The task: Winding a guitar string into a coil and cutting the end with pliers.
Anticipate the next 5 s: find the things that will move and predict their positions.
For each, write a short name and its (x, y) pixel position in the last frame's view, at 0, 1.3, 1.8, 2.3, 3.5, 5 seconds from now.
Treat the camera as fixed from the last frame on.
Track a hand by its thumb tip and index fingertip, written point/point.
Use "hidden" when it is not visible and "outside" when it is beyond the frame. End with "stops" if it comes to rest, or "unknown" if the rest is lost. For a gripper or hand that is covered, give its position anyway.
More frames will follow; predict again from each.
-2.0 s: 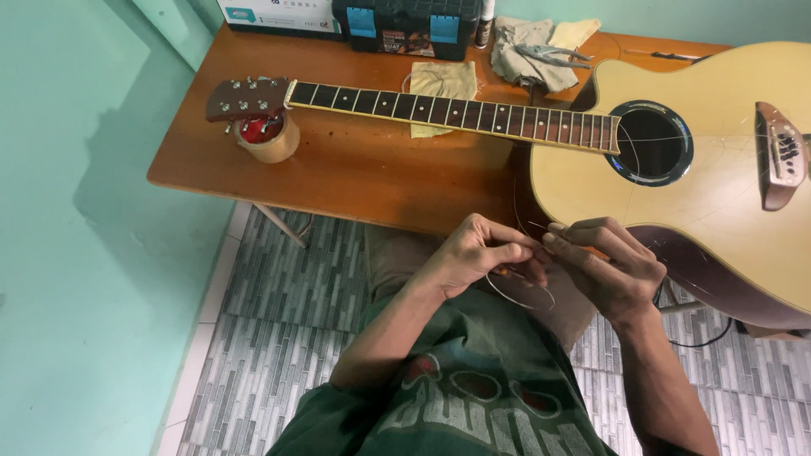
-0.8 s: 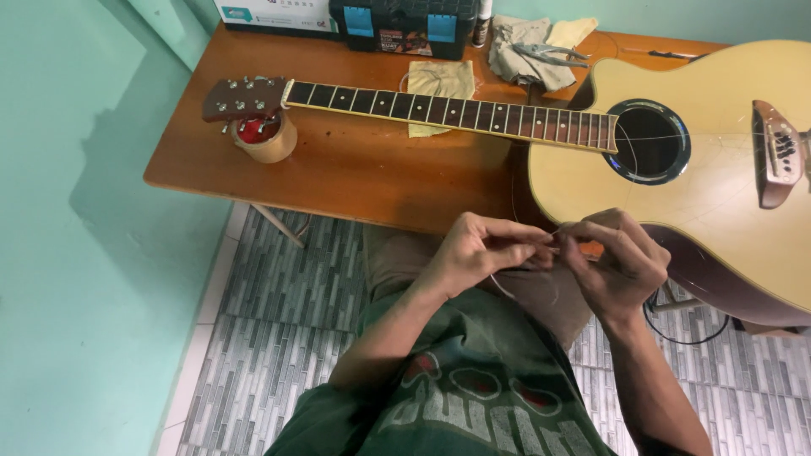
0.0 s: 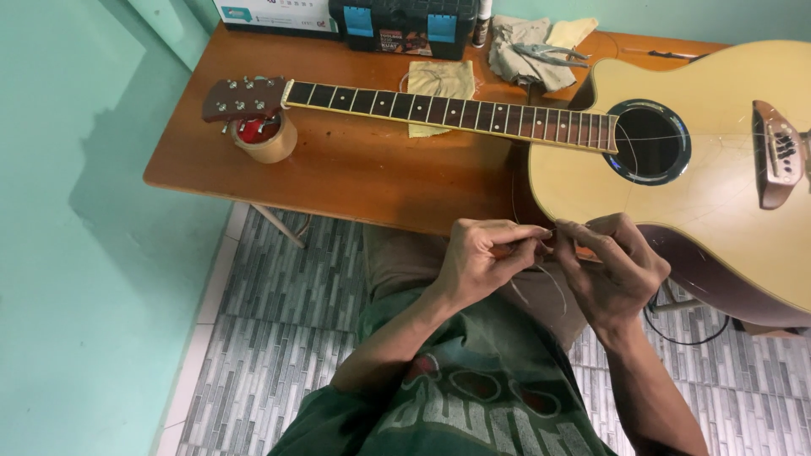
coiled guitar string: (537, 276) (533, 286) (518, 297) (527, 281) (501, 287) (513, 286)
left hand: (540, 241)/(551, 234) (545, 249)/(557, 248) (540, 252)/(554, 254) (531, 262)/(547, 256) (527, 260)/(542, 257) (535, 267)/(541, 281)
right hand: (562, 221)/(564, 224) (553, 240)/(561, 237) (543, 246)/(546, 241) (548, 249)/(541, 252) (551, 252)/(532, 259) (553, 263)/(527, 267)

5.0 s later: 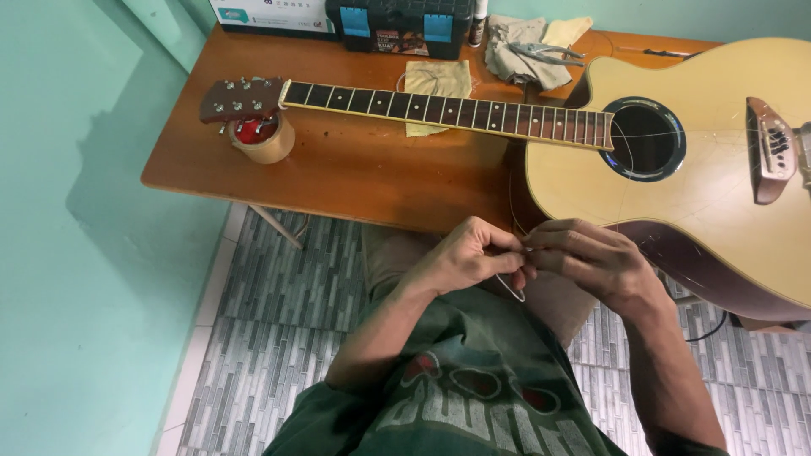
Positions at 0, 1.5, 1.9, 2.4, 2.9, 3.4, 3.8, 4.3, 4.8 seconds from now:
coiled guitar string: (509, 284) (499, 290) (480, 300) (484, 293) (482, 296) (477, 290) (509, 277) (488, 255) (494, 271)
metal pliers: (540, 52) (540, 52) (540, 52) (540, 52) (540, 52) (540, 52) (540, 52) (570, 50) (646, 2)
left hand: (531, 265)/(538, 279) (518, 250)/(529, 258) (519, 248)/(528, 258) (517, 255)/(520, 267) (523, 250)/(518, 264) (517, 235)/(521, 245) (508, 221)/(530, 220) (495, 200)/(504, 195) (505, 216)/(508, 210)
right hand: (548, 260)/(523, 265) (535, 232)/(524, 242) (536, 236)/(526, 242) (529, 243)/(528, 251) (526, 246)/(521, 247) (526, 240)/(526, 236) (581, 56)/(576, 55) (579, 87)/(600, 37) (656, 27)/(659, 9)

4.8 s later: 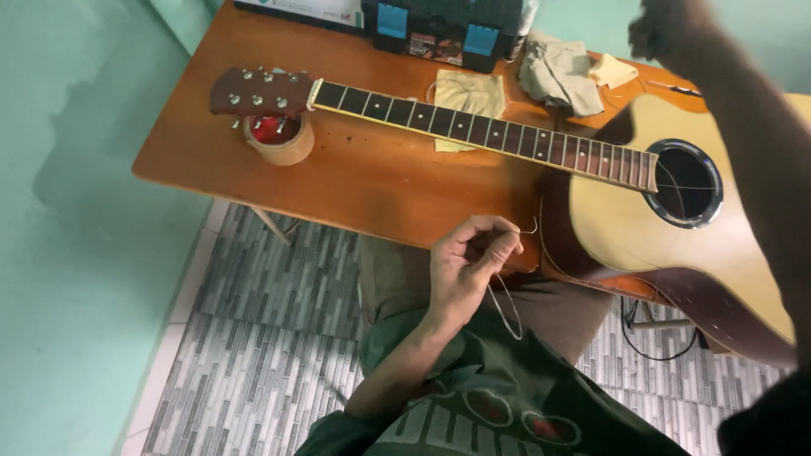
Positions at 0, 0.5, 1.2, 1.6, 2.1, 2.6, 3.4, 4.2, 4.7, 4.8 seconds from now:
coiled guitar string: (504, 296) (523, 299) (521, 297) (521, 297) (526, 282) (526, 276) (526, 275) (533, 285) (541, 316) (541, 317)
metal pliers: (646, 28) (607, 284) (569, 284) (568, 285) (568, 281) (559, 278) (570, 284) (573, 288) (575, 301) (575, 301)
left hand: (514, 241)/(516, 234) (541, 256)/(539, 251) (537, 264)/(534, 252) (537, 265)/(532, 255) (539, 264)/(534, 256) (528, 268)/(544, 268) (531, 270)/(541, 267) (545, 282)/(554, 293) (546, 304)/(552, 325) (546, 304)/(553, 326)
right hand: (653, 41)/(655, 24) (610, 342)/(587, 315) (579, 334)/(552, 317) (578, 335)/(556, 320) (574, 301)/(561, 306) (584, 297)/(576, 291) (579, 304)/(551, 304) (578, 305)/(554, 304) (570, 317)/(561, 324) (577, 322)/(566, 326)

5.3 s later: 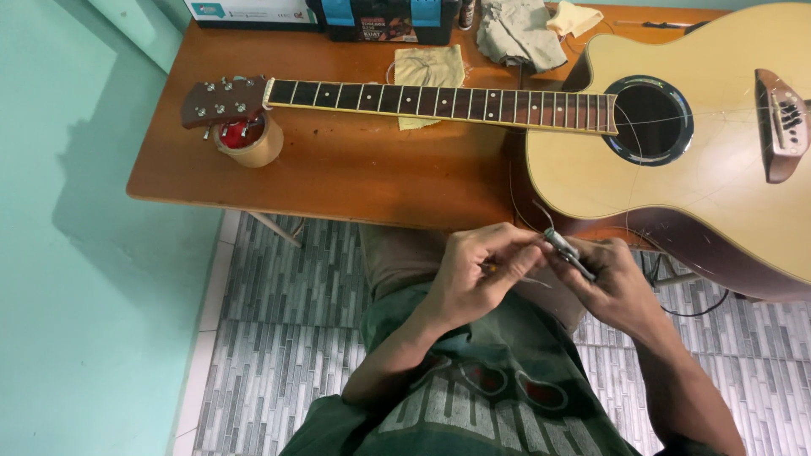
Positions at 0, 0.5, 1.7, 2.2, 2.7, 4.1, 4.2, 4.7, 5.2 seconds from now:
coiled guitar string: (525, 275) (524, 266) (511, 252) (494, 230) (526, 271) (523, 262) (521, 291) (520, 306) (517, 309)
metal pliers: (568, 255) (563, 242) (555, 253) (552, 249) (556, 256) (556, 250) (565, 262) (570, 267) (566, 273)
left hand: (540, 251)/(551, 247) (525, 237)/(541, 232) (524, 248)/(545, 253) (520, 239)/(532, 234) (525, 250)/(541, 255) (528, 236)/(542, 248) (532, 243)/(544, 263) (533, 261)/(546, 276) (531, 262)/(541, 282)
right hand: (548, 269)/(567, 295) (553, 254)/(572, 275) (551, 266)/(577, 270) (547, 271)/(568, 271) (545, 270)/(552, 274) (540, 264)/(547, 274) (550, 276)/(549, 285) (566, 289)/(546, 303) (563, 298)/(547, 319)

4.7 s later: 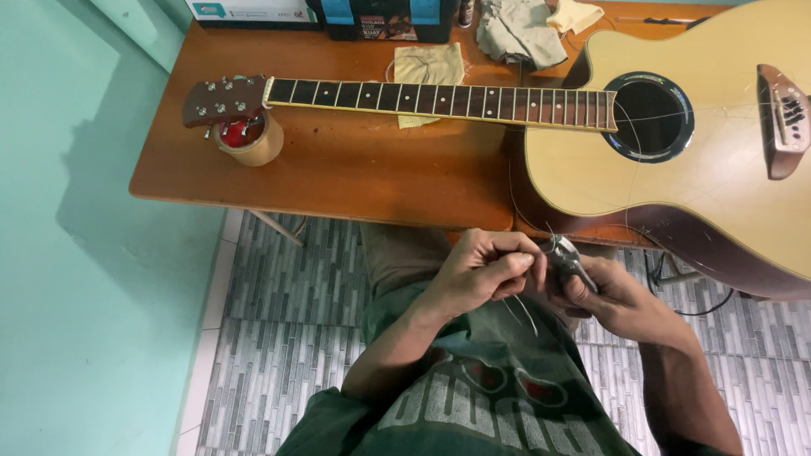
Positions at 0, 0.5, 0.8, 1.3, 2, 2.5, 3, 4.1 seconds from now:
coiled guitar string: (518, 304) (516, 307) (514, 308) (518, 293) (505, 257) (497, 262) (500, 271) (502, 281)
left hand: (531, 259)/(544, 274) (529, 260)/(540, 280) (531, 260)/(541, 280) (532, 257)/(543, 272) (552, 253)/(542, 234) (557, 262)/(538, 244) (554, 264)/(536, 246) (543, 261)/(541, 249)
right hand: (564, 286)/(545, 301) (562, 296)/(546, 317) (562, 298)/(547, 313) (558, 293)/(563, 316) (543, 271)/(553, 289) (549, 277)/(554, 285) (551, 274)/(547, 272) (552, 258)/(553, 275)

